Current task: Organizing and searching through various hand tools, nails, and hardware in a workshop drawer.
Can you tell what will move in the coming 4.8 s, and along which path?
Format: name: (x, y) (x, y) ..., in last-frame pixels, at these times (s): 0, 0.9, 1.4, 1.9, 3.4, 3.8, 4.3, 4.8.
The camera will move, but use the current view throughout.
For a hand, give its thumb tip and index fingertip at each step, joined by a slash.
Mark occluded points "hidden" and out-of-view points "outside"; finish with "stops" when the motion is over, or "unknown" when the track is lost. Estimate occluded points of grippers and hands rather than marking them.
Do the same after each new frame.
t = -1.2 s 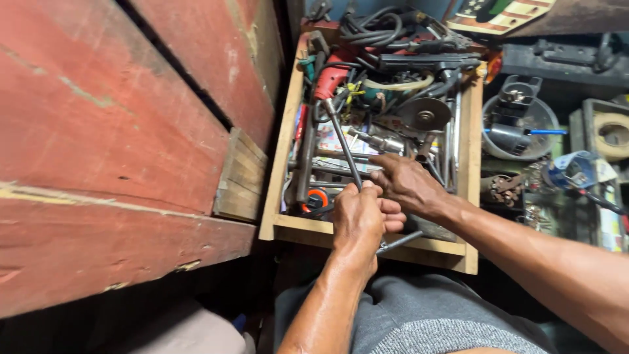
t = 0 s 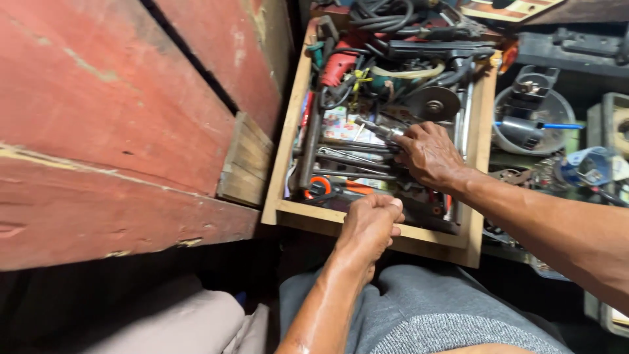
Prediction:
thin metal file: hidden (416, 120) (425, 133) (424, 159) hidden (460, 181) hidden hidden
left hand: (399, 203)/(400, 204) (414, 199)/(415, 202) (401, 204)/(402, 205) (402, 206)/(404, 210) (364, 210)/(367, 212) (458, 189)/(456, 194) outside outside
right hand: (400, 160)/(398, 146) (445, 163)/(434, 135) (441, 156)/(438, 146) (436, 158)/(432, 148) (350, 177)/(357, 153) (491, 195)/(479, 183) outside outside

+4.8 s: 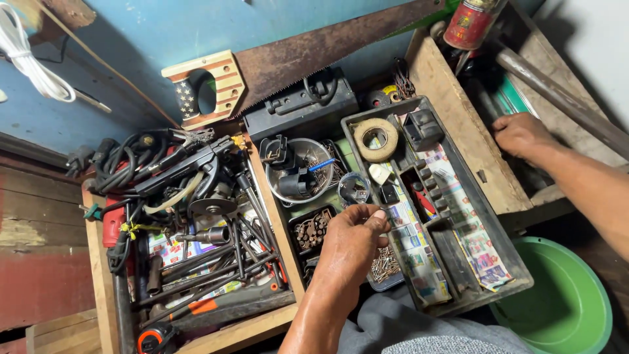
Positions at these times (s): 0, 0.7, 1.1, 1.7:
thin metal file: hidden (385, 182) (250, 305) (159, 266)
left hand: (383, 213)/(386, 214) (369, 214)/(365, 209) (233, 297)/(238, 291) (145, 270)/(149, 266)
right hand: (493, 133)/(491, 128) (435, 205)/(429, 210) (280, 303)/(280, 298) (273, 326)/(276, 312)

